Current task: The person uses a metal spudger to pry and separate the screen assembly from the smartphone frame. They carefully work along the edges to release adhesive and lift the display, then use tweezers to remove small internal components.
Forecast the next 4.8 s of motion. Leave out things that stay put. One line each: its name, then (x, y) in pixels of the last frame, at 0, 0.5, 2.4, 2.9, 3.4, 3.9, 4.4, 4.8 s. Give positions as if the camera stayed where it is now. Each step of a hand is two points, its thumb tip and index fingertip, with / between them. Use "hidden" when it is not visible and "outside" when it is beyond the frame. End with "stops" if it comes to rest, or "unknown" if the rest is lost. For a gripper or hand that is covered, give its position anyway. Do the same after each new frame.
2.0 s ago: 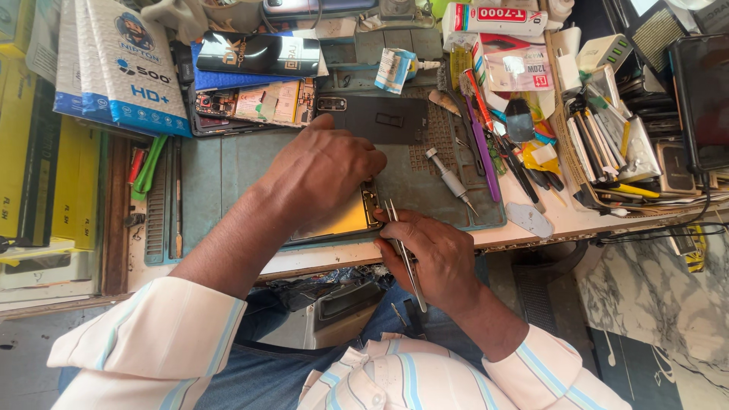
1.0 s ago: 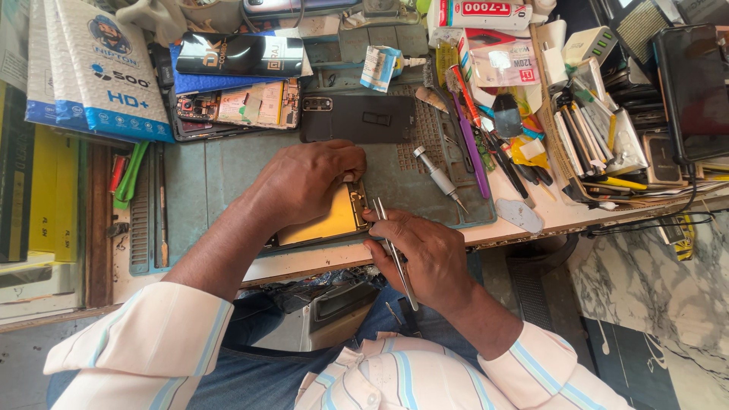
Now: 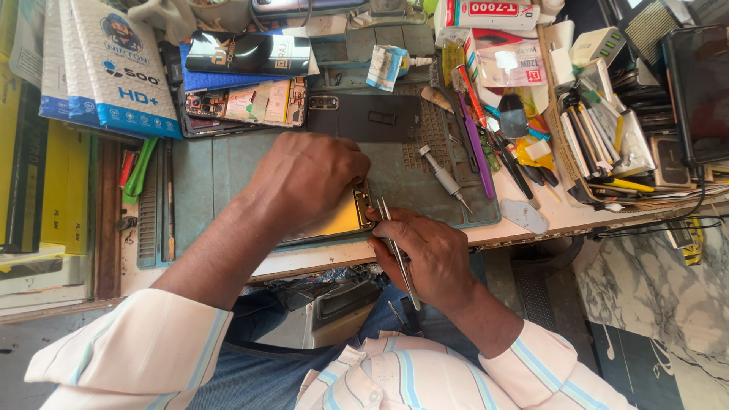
metal tweezers: (399, 254) (399, 254) (396, 262) (394, 262) (396, 263) (397, 259) (328, 266) (297, 251)
right hand: (373, 241)/(382, 228) (373, 242)/(381, 226) (370, 247)/(375, 237) (370, 247)/(373, 238) (369, 248)/(374, 239) (372, 242)/(373, 229) (298, 276)/(284, 252) (274, 264)/(261, 250)

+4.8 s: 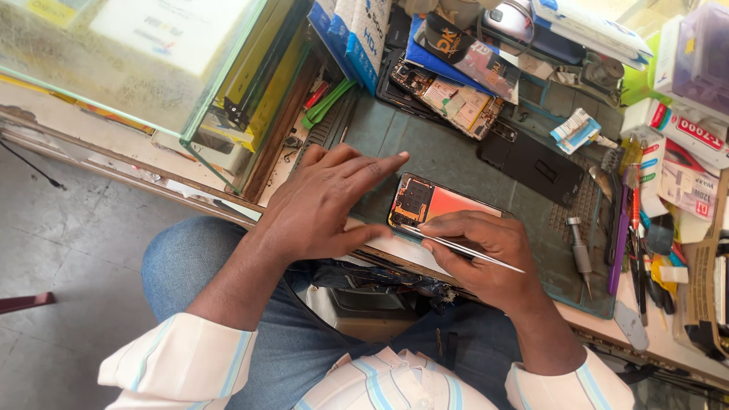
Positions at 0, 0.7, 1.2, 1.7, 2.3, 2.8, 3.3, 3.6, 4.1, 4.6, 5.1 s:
metal tweezers: (462, 248) (456, 256) (438, 272) (454, 269) (441, 269) (447, 266) (450, 263) (448, 262) (447, 261) (447, 265) (453, 264)
left hand: (385, 237)/(401, 154) (391, 258)/(396, 174) (391, 254)/(399, 174) (393, 255)/(396, 175) (393, 253)/(398, 173) (393, 251)/(396, 172) (393, 251)/(397, 172) (394, 252)/(396, 172) (392, 250)/(396, 172) (395, 252)/(396, 172) (391, 238)/(389, 191)
right hand: (428, 248)/(427, 229) (419, 249)/(420, 236) (406, 250)/(411, 247) (415, 248)/(423, 242) (407, 247)/(414, 244) (408, 249)/(415, 242) (412, 245)/(415, 237) (410, 246)/(416, 237) (407, 245)/(413, 236) (406, 243)/(414, 236) (412, 242)/(420, 235)

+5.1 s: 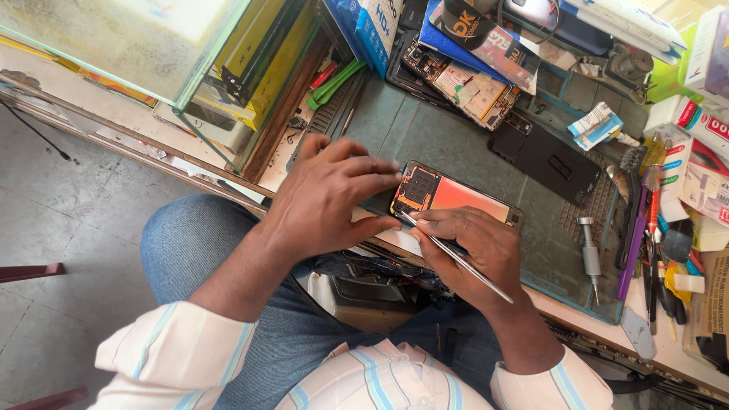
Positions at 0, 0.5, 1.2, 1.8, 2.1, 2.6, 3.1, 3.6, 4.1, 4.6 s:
metal tweezers: (458, 257) (458, 258) (456, 259) (458, 259) (459, 255) (454, 173) (436, 173) (444, 161) (453, 161) (435, 166)
thin black adhesive strip: hidden hidden (394, 196) (404, 145) (410, 139) hidden hidden hidden hidden hidden
left hand: (396, 228)/(396, 179) (385, 211)/(388, 209) (393, 183)/(388, 181) (399, 103)/(390, 104) (410, 98)/(403, 94) (431, 144)/(421, 136) (405, 174)/(390, 167) (408, 184)/(388, 182) stops
right hand: (417, 233)/(425, 225) (417, 233)/(429, 225) (412, 239)/(423, 232) (413, 240)/(423, 234) (413, 240)/(425, 232) (417, 182)/(432, 158) (419, 170)/(420, 154) (424, 154)/(431, 147) (425, 154)/(425, 146) (419, 168)/(429, 159)

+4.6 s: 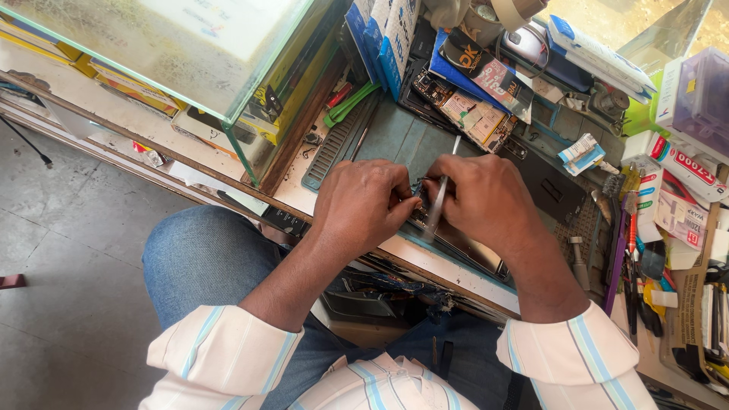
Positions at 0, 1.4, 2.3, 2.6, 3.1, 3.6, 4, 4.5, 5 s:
metal tweezers: (442, 188) (455, 188) (487, 181) (446, 190) (431, 183) (481, 166) (516, 166) (396, 36) (510, 84)
opened smartphone frame with reflective panel: (460, 227) (461, 229) (467, 229) (470, 230) (468, 234) (471, 226) stops
thin black adhesive strip: hidden hidden hidden hidden hidden hidden hidden (347, 12) outside
left hand: (415, 202)/(397, 200) (424, 202)/(418, 200) (426, 198)/(420, 196) (430, 198)/(421, 195) (435, 208)/(423, 194) (436, 208)/(423, 194) (434, 207)/(421, 193) (436, 208)/(423, 188) (440, 210)/(420, 192)
right hand: (427, 188)/(436, 181) (444, 180)/(448, 176) (469, 164)/(463, 157) (447, 185)/(449, 176) (440, 187)/(452, 174) (475, 172)/(473, 164) (493, 163)/(484, 169) (341, 36)/(368, 23) (464, 52)/(443, 38)

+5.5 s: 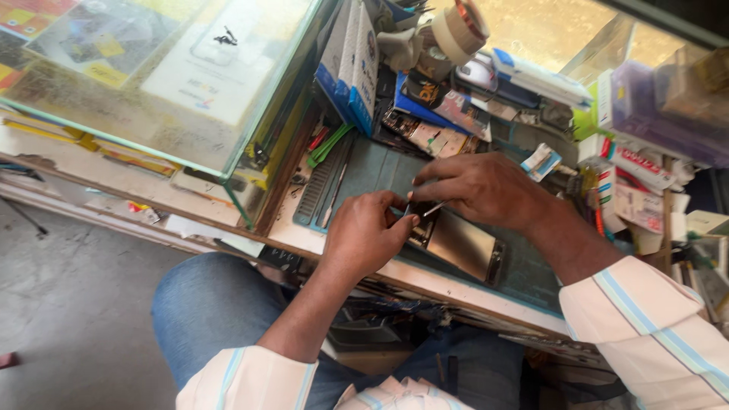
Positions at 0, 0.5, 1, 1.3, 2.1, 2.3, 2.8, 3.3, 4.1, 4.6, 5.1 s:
metal tweezers: (433, 210) (419, 209) (419, 217) (423, 215) (429, 188) (424, 187) (424, 203) (431, 209) (508, 218) (527, 255) (568, 268)
opened smartphone frame with reflective panel: (453, 240) (449, 240) (451, 249) (448, 255) (443, 248) (443, 246) (449, 249) (450, 250) (450, 247) (456, 249) (456, 249)
left hand: (413, 219)/(400, 211) (406, 214)/(398, 209) (399, 216)/(396, 210) (403, 217)/(398, 210) (441, 258)/(399, 200) (456, 297)/(397, 195) (487, 319)/(403, 202) (481, 319)/(400, 202) (469, 270)/(445, 213) (498, 250)/(491, 244) outside
right hand: (443, 198)/(412, 194) (432, 192)/(421, 189) (429, 214)/(419, 191) (434, 218)/(424, 193) (431, 197)/(418, 190) (429, 194)/(422, 188) (426, 200)/(428, 187) (438, 208)/(436, 192) (483, 229)/(492, 219) (501, 264)/(506, 232) (536, 265)/(545, 249)

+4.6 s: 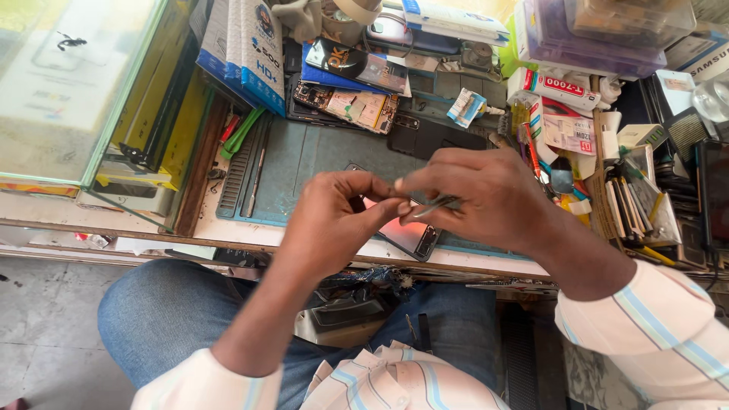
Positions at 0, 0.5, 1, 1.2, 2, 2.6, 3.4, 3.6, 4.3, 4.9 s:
metal tweezers: (435, 205) (488, 209) (539, 208) (500, 224) (495, 238) (486, 237) (489, 239) (497, 235) (495, 235) (487, 239)
left hand: (406, 205)/(403, 201) outside (324, 175)/(302, 138) (401, 240)/(356, 134) (438, 248)/(364, 162) (432, 247)/(364, 161) stops
right hand: (413, 218)/(410, 186) (459, 213)/(463, 194) (546, 198)/(515, 199) (474, 224)/(476, 207) (462, 228)/(465, 219) (456, 227)/(462, 219) (456, 224)/(466, 222) (460, 223)/(467, 222) (457, 222)/(466, 222) (453, 223)/(465, 222)

